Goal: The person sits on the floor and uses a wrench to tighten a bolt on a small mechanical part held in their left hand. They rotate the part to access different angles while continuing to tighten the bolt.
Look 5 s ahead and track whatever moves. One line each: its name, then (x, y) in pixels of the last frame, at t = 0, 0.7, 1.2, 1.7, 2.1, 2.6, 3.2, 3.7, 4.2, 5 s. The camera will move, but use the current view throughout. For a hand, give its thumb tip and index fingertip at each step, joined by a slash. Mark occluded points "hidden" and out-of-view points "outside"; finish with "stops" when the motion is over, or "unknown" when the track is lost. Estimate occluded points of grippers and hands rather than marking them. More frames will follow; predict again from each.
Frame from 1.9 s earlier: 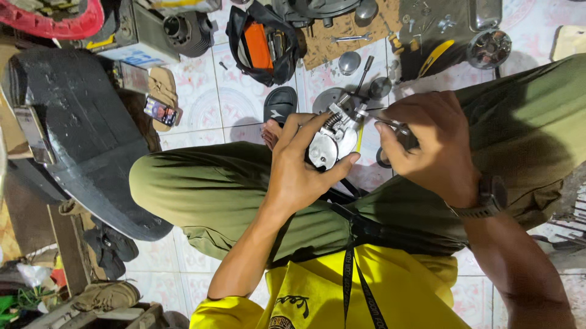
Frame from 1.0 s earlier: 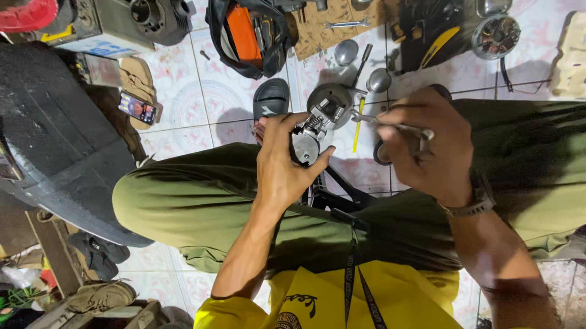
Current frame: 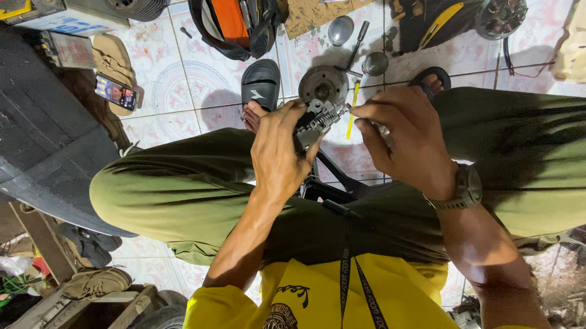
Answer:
silver throttle body with spring: (313, 126) (302, 118) (317, 134) (295, 114) (302, 117) (306, 119) (306, 118) (306, 123) (296, 116) (306, 120)
small steel wrench: (369, 120) (365, 103) (371, 104) (382, 103) (369, 110) stops
left hand: (318, 132)/(300, 108) (321, 138)/(281, 104) (330, 156)/(301, 111) (316, 132)/(274, 103) (320, 130)/(284, 106) (324, 135)/(286, 108) (323, 129)/(293, 108) (325, 142)/(285, 110) (315, 129)/(277, 103) (321, 135)/(287, 114)
right hand: (362, 121)/(357, 113) (365, 103)/(365, 92) (370, 102)/(369, 93) (383, 105)/(389, 98) (370, 112)/(372, 108) (372, 115)/(376, 112) (365, 109)/(365, 106) (358, 105)/(363, 104) (368, 110)/(367, 103) (361, 101)/(364, 101)

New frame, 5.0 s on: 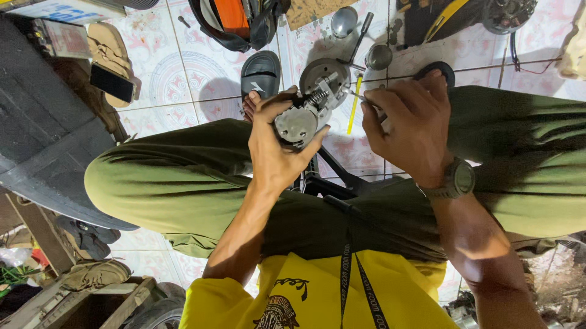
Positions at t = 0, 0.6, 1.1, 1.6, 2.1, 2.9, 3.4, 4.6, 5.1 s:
silver throttle body with spring: (306, 116) (296, 113) (304, 114) (308, 119) (296, 113) (305, 117) (293, 112) (301, 116) (305, 114)
small steel wrench: (372, 105) (374, 98) (369, 104) (369, 106) (374, 99) (368, 106) (377, 100) (380, 95) (368, 103)
left hand: (321, 132)/(287, 110) (315, 126)/(277, 105) (320, 124)/(290, 108) (325, 139)/(286, 108) (315, 127)/(276, 102) (322, 135)/(285, 107) (313, 126)/(272, 104) (322, 138)/(280, 101) (321, 125)/(290, 104)
right hand: (363, 98)/(366, 97) (373, 102)/(370, 90) (371, 106)/(361, 96) (361, 98)/(364, 97) (378, 102)/(371, 94) (361, 102)/(360, 97) (376, 97)/(371, 91) (375, 92)/(381, 89) (369, 105)/(362, 96)

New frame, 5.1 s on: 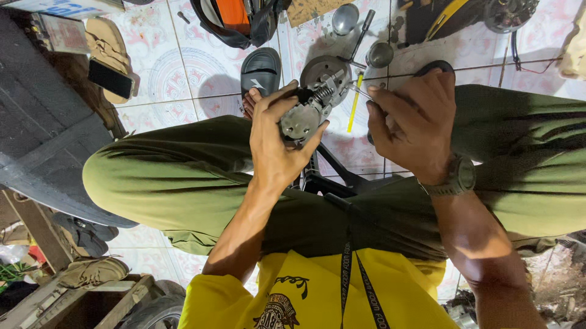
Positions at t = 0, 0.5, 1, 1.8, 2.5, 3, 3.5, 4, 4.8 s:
left hand: (325, 122)/(295, 100) (330, 134)/(291, 96) (321, 124)/(282, 96) (335, 142)/(297, 99) (325, 121)/(296, 98) (335, 140)/(297, 98) (322, 125)/(287, 101) (329, 122)/(300, 100) (323, 126)/(286, 95)

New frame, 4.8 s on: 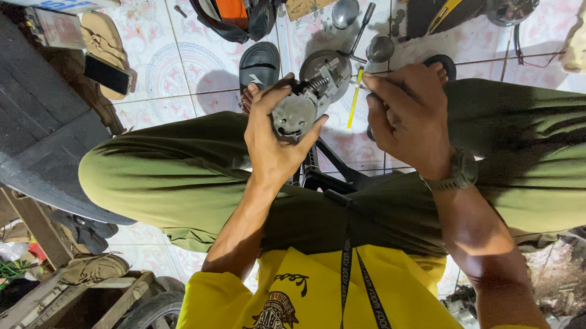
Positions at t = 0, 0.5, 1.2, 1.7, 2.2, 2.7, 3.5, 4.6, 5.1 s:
small steel wrench: (375, 94) (374, 94) (375, 93) (375, 95) (381, 88) (375, 90) (379, 90) (388, 85) (375, 93)
left hand: (323, 121)/(285, 90) (329, 126)/(290, 92) (323, 119)/(285, 89) (333, 128)/(295, 90) (323, 118)/(283, 85) (327, 121)/(288, 89) (325, 122)/(287, 88) (334, 133)/(298, 89) (327, 122)/(292, 90)
right hand: (371, 101)/(368, 83) (367, 98)/(366, 82) (369, 99)/(367, 82) (367, 94)/(368, 90) (381, 93)/(378, 66) (377, 89)/(369, 83) (380, 90)/(375, 85) (385, 87)/(383, 68) (373, 92)/(367, 82)

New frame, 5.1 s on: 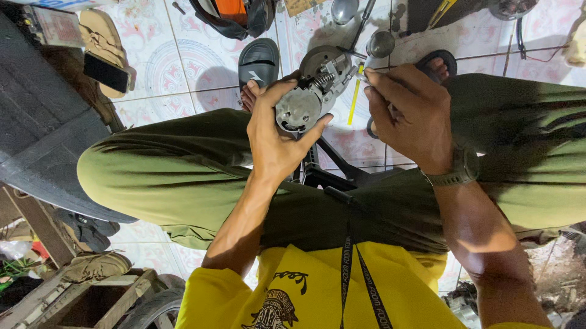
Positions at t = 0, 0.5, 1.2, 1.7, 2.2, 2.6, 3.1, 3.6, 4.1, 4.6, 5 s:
silver throttle body with spring: (308, 100) (315, 105) (313, 105) (316, 106) (311, 101) (318, 105) (319, 105) (309, 100) (318, 102) stops
small steel wrench: (375, 88) (377, 93) (374, 86) (377, 91) (381, 82) (377, 84) (375, 86) (383, 78) (377, 84) stops
left hand: (327, 118)/(291, 86) (334, 132)/(302, 89) (332, 121)/(300, 90) (336, 131)/(303, 92) (331, 120)/(294, 86) (333, 118)/(307, 90) (338, 128)/(307, 92) (330, 121)/(292, 83) (332, 114)/(308, 89) (337, 124)/(301, 87) (336, 127)/(305, 90)
right hand: (374, 87)/(367, 77) (371, 92)/(370, 81) (375, 91)/(369, 71) (372, 90)/(369, 74) (378, 85)/(374, 62) (375, 92)/(371, 71) (373, 93)/(368, 72) (382, 79)/(375, 57) (373, 86)/(371, 73) (374, 87)/(372, 71) (379, 83)/(374, 69)

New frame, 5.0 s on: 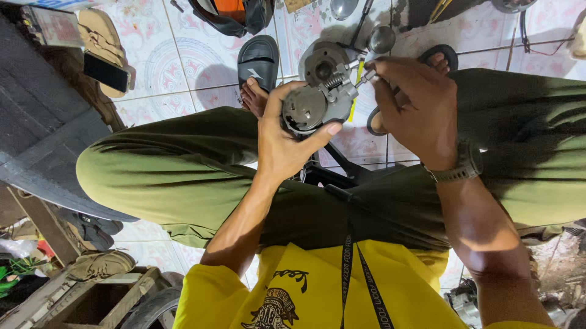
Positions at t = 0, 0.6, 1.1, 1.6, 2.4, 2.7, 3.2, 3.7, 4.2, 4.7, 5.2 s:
left hand: (334, 125)/(302, 88) (329, 113)/(305, 86) (318, 112)/(327, 98) (318, 110)/(326, 99) (336, 122)/(298, 84) (335, 129)/(314, 94) (328, 115)/(293, 82) (326, 110)/(308, 87) (334, 119)/(306, 88) (329, 125)/(314, 93) (332, 134)/(312, 91)
right hand: (378, 80)/(372, 66) (372, 82)/(368, 74) (373, 87)/(370, 74) (374, 92)/(369, 73) (369, 88)/(371, 64) (376, 86)/(375, 70) (382, 83)/(378, 58) (374, 87)/(368, 75) (377, 86)/(378, 74) (376, 88)/(376, 64) (383, 91)/(376, 74)

